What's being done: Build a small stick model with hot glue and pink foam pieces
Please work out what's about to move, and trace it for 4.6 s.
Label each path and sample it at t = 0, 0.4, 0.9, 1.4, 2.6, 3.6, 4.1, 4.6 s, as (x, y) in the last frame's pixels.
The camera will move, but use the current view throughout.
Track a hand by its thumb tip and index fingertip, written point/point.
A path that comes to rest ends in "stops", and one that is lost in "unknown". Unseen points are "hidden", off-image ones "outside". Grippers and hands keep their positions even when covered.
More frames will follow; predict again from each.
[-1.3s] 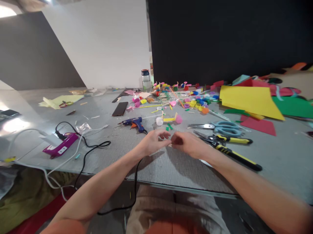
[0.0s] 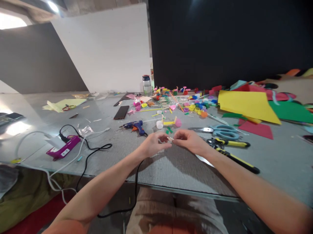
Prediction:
short wooden stick: (171, 138) (172, 140) (172, 141) (171, 141) (168, 147) (172, 145) (171, 146) (168, 138)
left hand: (171, 144)/(170, 142) (172, 141)/(171, 142) (170, 143)/(171, 145) (170, 144)/(170, 145) (158, 153)/(158, 150) (171, 146)/(170, 148) (169, 145)/(169, 145) (165, 139)/(163, 140)
right hand: (171, 141)/(175, 143) (171, 143)/(175, 145) (172, 144)/(175, 146) (172, 144)/(175, 147) (169, 146)/(174, 148) (176, 144)/(175, 146) (178, 144)/(177, 145) (191, 123)/(190, 126)

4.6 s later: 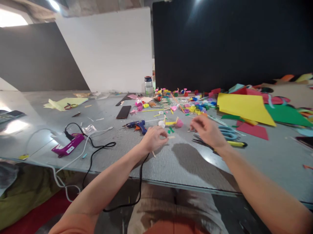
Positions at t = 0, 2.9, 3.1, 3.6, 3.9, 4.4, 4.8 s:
blue hot glue gun: (137, 125) (220, 132) (220, 132) (207, 136) (207, 137) (203, 138) (203, 138)
short wooden stick: (171, 137) (170, 145) (170, 145) (171, 147) (168, 144) (168, 143) (170, 142)
left hand: (167, 138)/(166, 139) (167, 141)/(166, 144) (169, 144)/(170, 143) (170, 146)/(170, 149) (167, 145)/(169, 143) (168, 146)/(170, 146) (167, 143)/(169, 146)
right hand: (193, 123)/(192, 125) (218, 141)/(221, 147) (217, 139)/(221, 149) (210, 141)/(211, 149) (208, 144)/(210, 157) (204, 147)/(203, 149) (204, 146)/(203, 148)

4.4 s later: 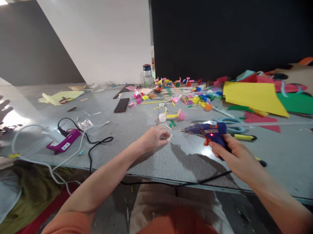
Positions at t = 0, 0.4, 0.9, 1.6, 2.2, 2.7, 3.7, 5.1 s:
blue hot glue gun: (208, 132) (208, 132) (210, 131) (209, 130) (208, 129) (209, 128) (207, 120) (204, 131)
short wooden stick: (169, 138) (171, 137) (168, 133) (163, 134) (160, 134) (163, 133) (170, 130) (170, 125)
left hand: (168, 141)/(171, 141) (168, 138)/(169, 141) (163, 134)/(165, 133) (164, 132)/(166, 134) (159, 126)/(163, 128) (159, 138)/(155, 140) (173, 137)/(174, 127) (172, 133)/(173, 120)
right hand: (209, 142)/(208, 144) (209, 141)/(208, 143) (210, 140)/(209, 143) (210, 139)/(213, 147) (208, 137)/(211, 146) (208, 137)/(211, 145) (206, 128)/(205, 132) (207, 136)/(195, 142)

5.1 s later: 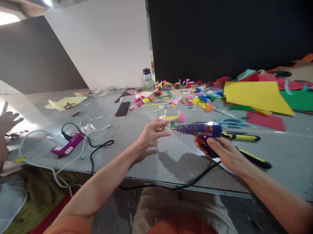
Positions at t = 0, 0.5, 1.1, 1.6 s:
blue hot glue gun: (203, 133) (206, 136) (213, 129) (213, 134)
right hand: (206, 138)/(195, 144) (208, 142)/(199, 146) (215, 135)/(201, 143) (212, 142)/(203, 143)

